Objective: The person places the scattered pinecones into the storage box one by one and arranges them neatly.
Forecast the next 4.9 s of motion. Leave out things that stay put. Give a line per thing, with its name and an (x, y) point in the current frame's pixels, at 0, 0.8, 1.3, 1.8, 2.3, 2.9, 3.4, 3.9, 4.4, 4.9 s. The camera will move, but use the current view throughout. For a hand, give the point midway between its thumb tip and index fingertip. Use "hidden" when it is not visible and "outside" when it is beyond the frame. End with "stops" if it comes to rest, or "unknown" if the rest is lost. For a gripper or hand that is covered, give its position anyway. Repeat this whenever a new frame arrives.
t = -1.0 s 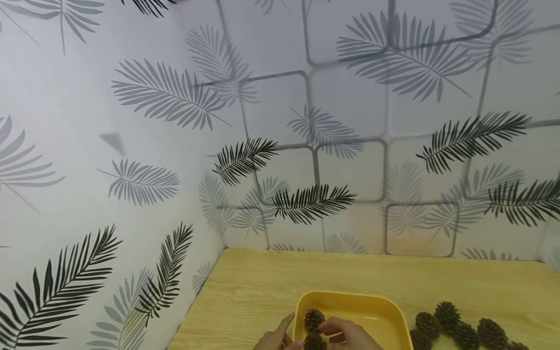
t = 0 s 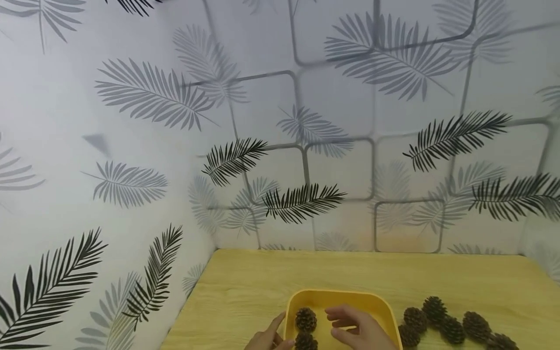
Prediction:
right hand: (326, 306) (347, 301) (379, 291) (399, 293) (414, 297) (414, 312) (408, 320) (401, 320) (399, 322) unknown

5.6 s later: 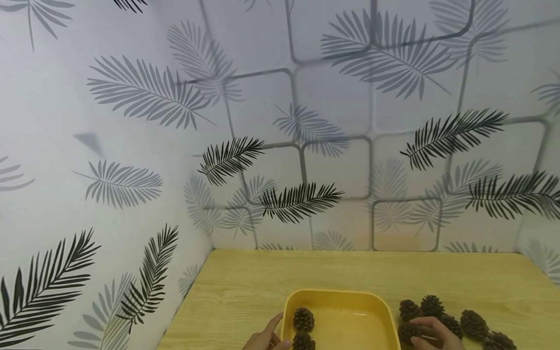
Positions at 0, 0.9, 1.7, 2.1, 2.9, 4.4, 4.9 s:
small dark pinecone: (409, 334) (410, 329) (411, 324) (409, 316) (386, 313) (345, 309) (339, 309)
right hand: (400, 315) (402, 311) (403, 306) (402, 300) (380, 296) (341, 294) (334, 295)

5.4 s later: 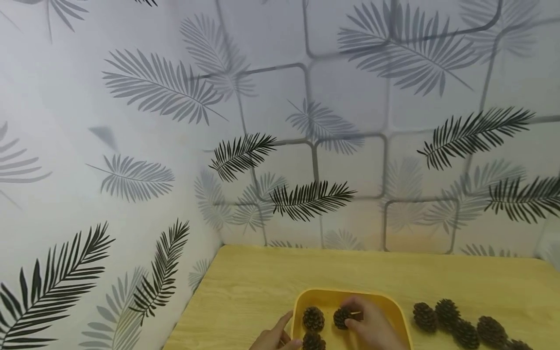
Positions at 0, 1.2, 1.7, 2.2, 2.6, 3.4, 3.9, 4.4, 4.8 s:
right hand: (338, 303) (334, 305) (335, 304) (336, 303) (338, 302) (351, 292) (363, 289) (379, 284) (397, 282)

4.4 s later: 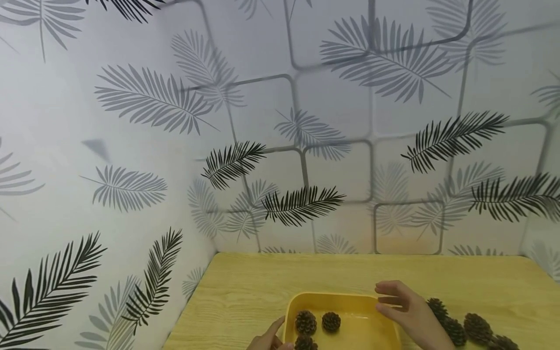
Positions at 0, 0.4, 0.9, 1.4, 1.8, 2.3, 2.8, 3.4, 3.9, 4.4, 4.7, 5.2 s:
right hand: (368, 285) (386, 283) (398, 280) (401, 283) (397, 287) (396, 292) (398, 298) (398, 300) (400, 300) (400, 297) stops

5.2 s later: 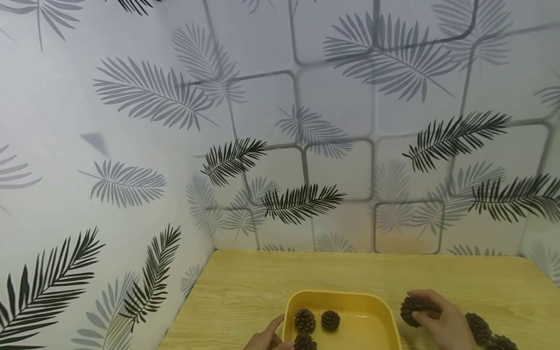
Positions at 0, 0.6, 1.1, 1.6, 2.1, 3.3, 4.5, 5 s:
brown pinecone: (413, 311) (411, 308) (406, 303) (396, 305) (377, 312) (340, 335) (330, 344) (330, 344)
right hand: (401, 292) (399, 289) (396, 285) (386, 286) (368, 293) (333, 314) (322, 327) (321, 327)

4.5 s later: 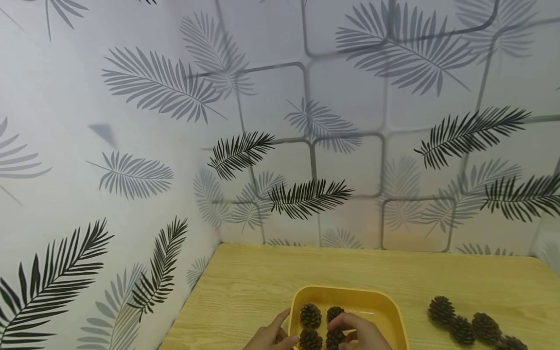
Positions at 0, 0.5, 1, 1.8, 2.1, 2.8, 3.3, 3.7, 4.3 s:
right hand: (328, 323) (328, 323) (329, 323) (333, 319) (337, 317) (350, 309) (363, 304) (376, 300) (400, 297)

